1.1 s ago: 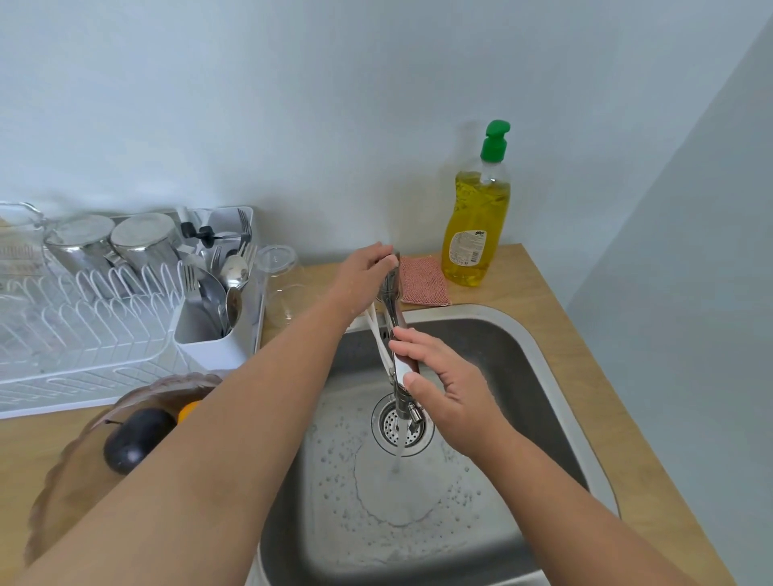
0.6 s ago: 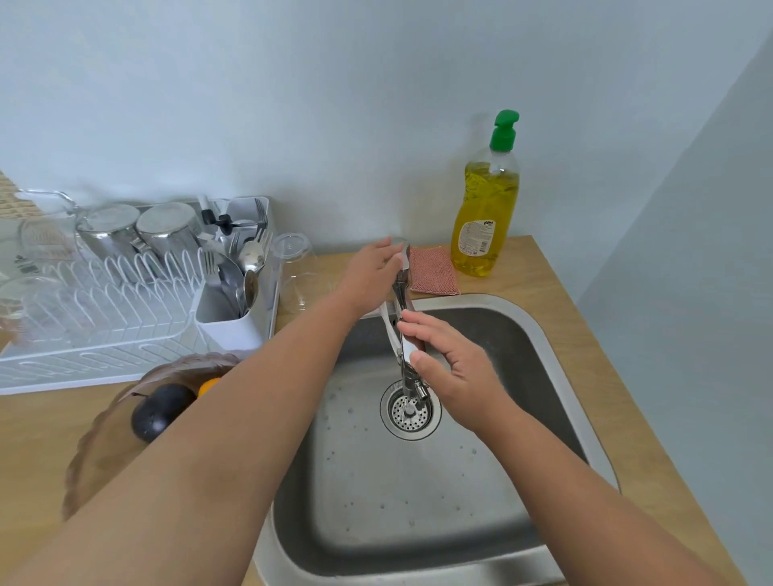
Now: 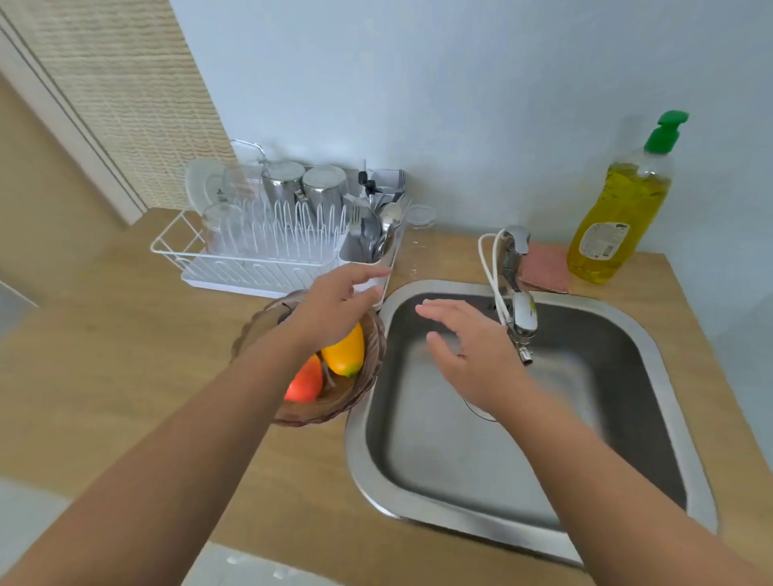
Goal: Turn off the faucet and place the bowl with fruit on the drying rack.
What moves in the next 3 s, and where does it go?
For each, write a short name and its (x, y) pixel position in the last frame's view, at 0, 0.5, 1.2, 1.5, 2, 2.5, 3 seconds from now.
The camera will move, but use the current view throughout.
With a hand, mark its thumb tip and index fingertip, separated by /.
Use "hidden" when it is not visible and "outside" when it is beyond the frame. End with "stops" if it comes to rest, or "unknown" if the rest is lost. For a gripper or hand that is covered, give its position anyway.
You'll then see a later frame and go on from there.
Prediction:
glass bowl with fruit: (310, 359) (304, 355) (280, 356) (237, 326) (238, 228) (261, 211) (267, 212)
left hand: (379, 290)/(389, 272) (245, 340)/(248, 319) (209, 334)/(217, 309) (161, 311)/(168, 284) (172, 218)/(177, 203) (202, 208)/(202, 194) (208, 214)/(209, 197)
right hand: (433, 334)/(416, 310) (371, 365)/(383, 330) (356, 370)/(366, 328) (326, 334)/(330, 288) (325, 229)/(322, 203) (329, 231)/(330, 200) (321, 235)/(333, 204)

